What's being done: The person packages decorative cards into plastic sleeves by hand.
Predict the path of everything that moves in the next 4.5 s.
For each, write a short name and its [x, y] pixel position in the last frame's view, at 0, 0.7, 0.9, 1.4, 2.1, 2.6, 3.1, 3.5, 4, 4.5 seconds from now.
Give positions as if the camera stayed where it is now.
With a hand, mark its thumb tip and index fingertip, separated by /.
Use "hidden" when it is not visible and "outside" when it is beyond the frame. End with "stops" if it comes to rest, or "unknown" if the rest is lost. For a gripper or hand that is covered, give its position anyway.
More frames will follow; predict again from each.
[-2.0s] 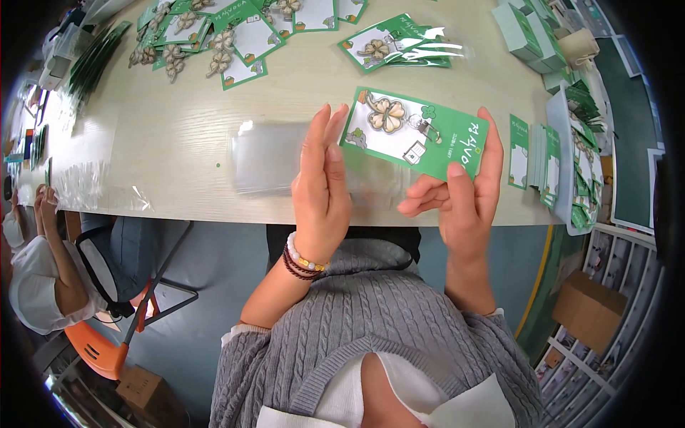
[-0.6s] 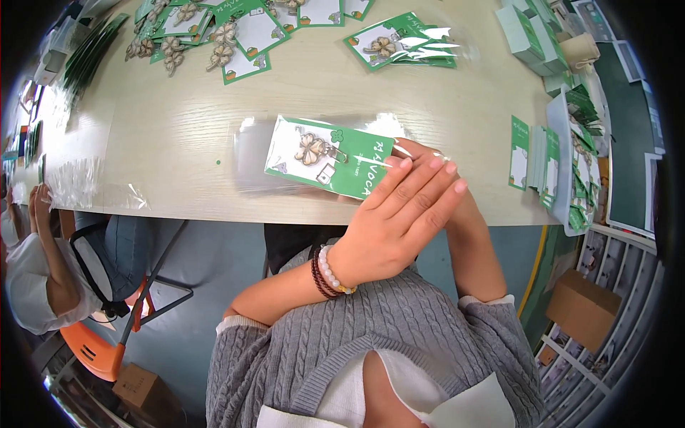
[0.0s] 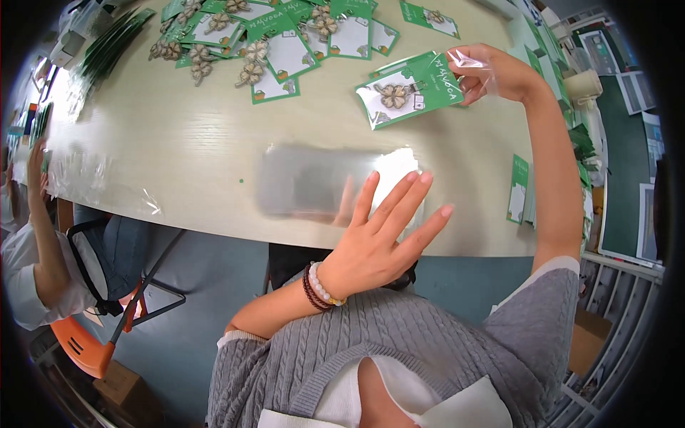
green card with clover keychain: [412, 91] [399, 82] [399, 82] [399, 82] [399, 82] [399, 82] [399, 82] [399, 82] [399, 82] [428, 61]
green card with clover keychain: [351, 26] [350, 34] [343, 37] [434, 59] [411, 198] [383, 191] [374, 157] [421, 138] [367, 96] [369, 88]
clear plastic sleeve: [420, 89] [406, 81] [406, 81] [406, 81] [406, 81] [406, 81] [406, 81] [406, 81] [406, 81] [433, 56]
clear plastic sleeve: hidden hidden hidden [339, 184] [324, 173] [375, 186] [381, 158] [428, 136] [374, 93] [377, 84]
left hand: [413, 234]/[445, 209] [394, 230]/[401, 199] [391, 225]/[399, 197] [357, 180]/[363, 153] [376, 199]/[382, 160] [398, 219]/[410, 180] [426, 248]/[455, 227] [427, 253]/[456, 224] [397, 167]/[381, 116] [367, 115]/[355, 46]
right hand: [454, 64]/[444, 67] [360, 26]/[362, 3] [357, 31]/[361, 13] [456, 35]/[457, 41] [449, 205]/[440, 171] [438, 191]/[414, 161] [430, 174]/[418, 164] [469, 117]/[466, 138] [445, 40]/[452, 45] [467, 15]/[466, 22]

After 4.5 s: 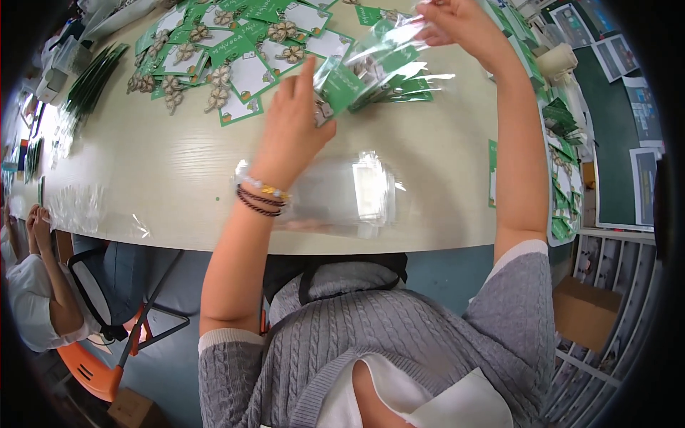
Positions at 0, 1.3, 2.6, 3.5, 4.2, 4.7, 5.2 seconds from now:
green card with clover keychain: [377, 61] [326, 65] hidden hidden hidden hidden hidden
green card with clover keychain: [326, 96] [273, 61] [390, 81] stops
green card with clover keychain: hidden hidden [299, 13] [314, 6] [431, 173] [442, 184] [422, 184]
clear plastic sleeve: [381, 55] [326, 54] hidden hidden hidden hidden hidden
clear plastic sleeve: [333, 91] [271, 55] [398, 80] stops
left hand: [329, 122]/[308, 58] [301, 115]/[282, 39] [358, 200]/[348, 151] [338, 206]/[342, 200] [351, 207]/[349, 193] [348, 200]/[342, 172] [350, 197]/[347, 171]
right hand: [414, 8]/[416, 15] outside outside outside [464, 167]/[456, 170] [472, 193]/[465, 165] [468, 199]/[457, 170]

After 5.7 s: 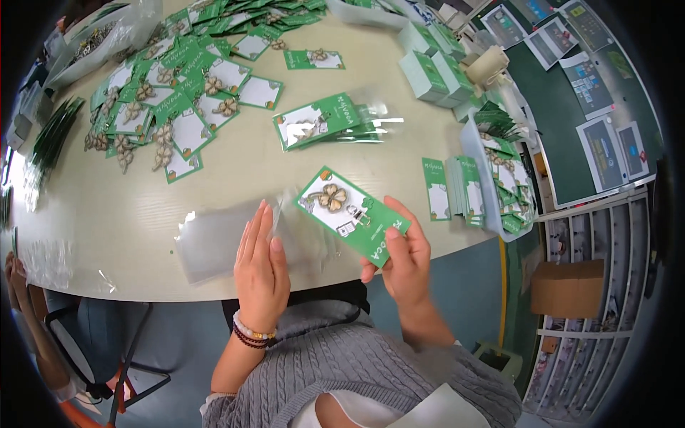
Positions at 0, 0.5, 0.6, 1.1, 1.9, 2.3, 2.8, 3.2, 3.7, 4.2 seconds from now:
green card with clover keychain: [351, 214] [326, 241] [323, 244] [333, 244] [306, 240] [276, 214] [308, 124] [295, 125] stops
green card with clover keychain: [219, 71] [219, 71] [219, 71] [219, 71] [219, 71] [219, 71] [219, 71] [219, 71] [227, 68] [248, 67]
clear plastic sleeve: [246, 235] [250, 233] [247, 235] [245, 239] [302, 239] [282, 215] [315, 122] [301, 123] stops
left hand: [275, 240]/[268, 209] [299, 243]/[291, 209] [297, 239]/[290, 208] [302, 249]/[301, 214] [332, 259]/[333, 220] [358, 256]/[376, 217] [343, 261]/[354, 220] [317, 255]/[310, 223] [306, 256]/[299, 228] [295, 248]/[296, 239]
right hand: [392, 228]/[384, 199] [361, 245]/[347, 218] [359, 245]/[344, 219] [369, 238]/[349, 216] [354, 233]/[332, 209] [326, 217]/[323, 212] [340, 99]/[339, 99] [355, 55]/[360, 61] [203, 71]/[213, 54] [263, 39]/[270, 41]

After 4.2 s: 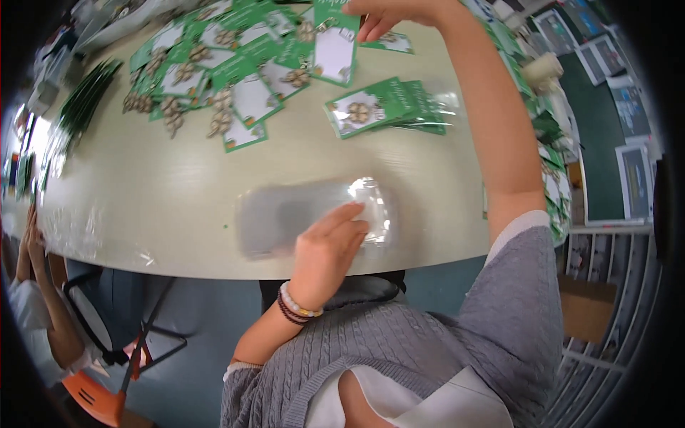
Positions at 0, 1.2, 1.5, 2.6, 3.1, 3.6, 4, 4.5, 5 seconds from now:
green card with clover keychain: [334, 41] [465, 225] [468, 210] hidden [387, 222] [379, 215] [405, 205] [392, 216] [369, 205]
clear plastic sleeve: [310, 216] [308, 214] [307, 216] [311, 191] [308, 192] [313, 191] [310, 194] [318, 195] [338, 194]
left hand: [359, 234]/[362, 226] [353, 216]/[351, 192] [348, 214]/[346, 188] [362, 221]/[365, 186] [355, 210]/[350, 175] [370, 220]/[367, 186] [346, 207]/[347, 174] [372, 218]/[370, 185] [376, 220]/[375, 186]
right hand: [346, 13]/[351, 16] [487, 205]/[472, 206] [491, 188]/[475, 186] unknown

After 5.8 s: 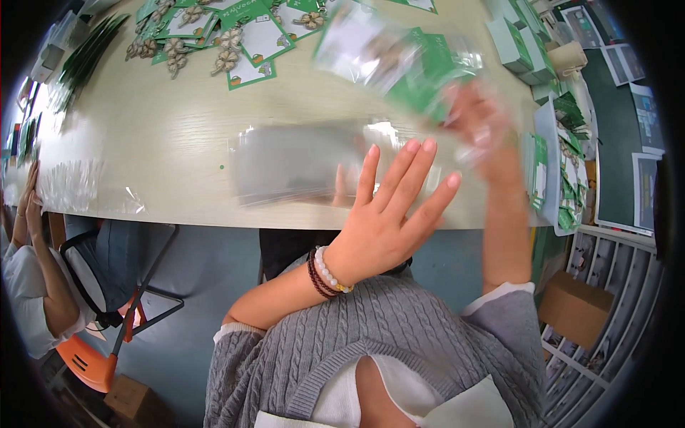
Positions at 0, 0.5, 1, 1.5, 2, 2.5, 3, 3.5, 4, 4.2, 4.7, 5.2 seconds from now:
green card with clover keychain: [258, 30] [258, 30] [258, 30] [271, 30] [408, 19] [454, 146] [420, 177] [417, 177] [404, 173] [391, 171] [351, 168] [590, 45]
clear plastic sleeve: [393, 64] [400, 57] [389, 47] stops
clear plastic sleeve: hidden hidden hidden hidden [317, 162] [323, 160] [328, 158] [328, 158] [331, 160] [334, 162] [355, 167] [592, 55]
left hand: [428, 216]/[451, 171] [418, 221]/[437, 168] [391, 202]/[393, 164] [374, 199]/[376, 166] [378, 171]/[376, 156] [373, 151]/[370, 126] [382, 160]/[373, 102] [402, 170]/[395, 120] [413, 187]/[415, 136] [416, 188]/[418, 132] [442, 203]/[463, 151] [448, 235]/[491, 197]
right hand: [468, 108]/[463, 95] [432, 42]/[436, 56] outside [276, 18]/outside [435, 20]/[431, 8] [483, 156]/[470, 120] [445, 200]/[442, 151] [451, 190]/[438, 145] [443, 181]/[425, 140] [437, 171]/[416, 140] [404, 197]/[391, 151] [570, 64]/[550, 50]

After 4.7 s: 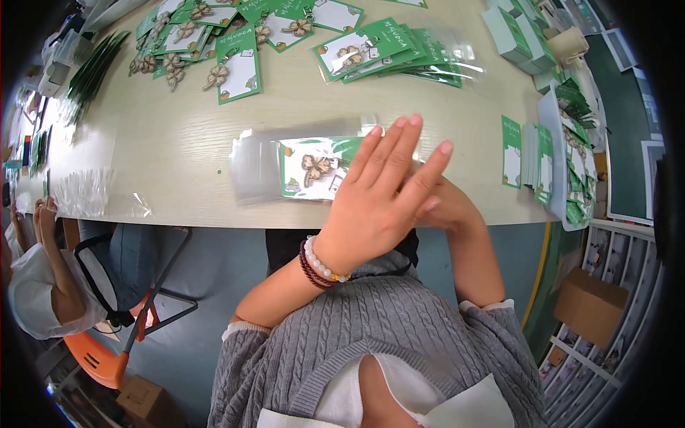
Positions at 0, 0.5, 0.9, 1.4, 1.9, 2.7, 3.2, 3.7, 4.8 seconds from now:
green card with clover keychain: [340, 168] [564, 10] [370, 41] [339, 54] stops
green card with clover keychain: outside outside outside outside outside [426, 119] [400, 155] [392, 149] [383, 70]
clear plastic sleeve: [345, 167] [569, 20] [378, 39] [346, 51] stops
clear plastic sleeve: hidden hidden hidden hidden [308, 165] [309, 159] [307, 155] [309, 154] [390, 72]
left hand: [428, 197]/[442, 142] [438, 230]/[474, 188] [417, 208]/[430, 149] [380, 200]/[377, 159] [372, 186]/[377, 155] [342, 141]/[343, 109] [371, 156]/[369, 114] [376, 161]/[380, 121] [433, 221]/[456, 172]
right hand: [391, 193]/[377, 149] [548, 36]/[525, 24] [399, 14]/[396, 30] outside outside [471, 146]/[480, 100] [437, 179]/[443, 124] [434, 167]/[429, 112] [470, 57]/[464, 70]

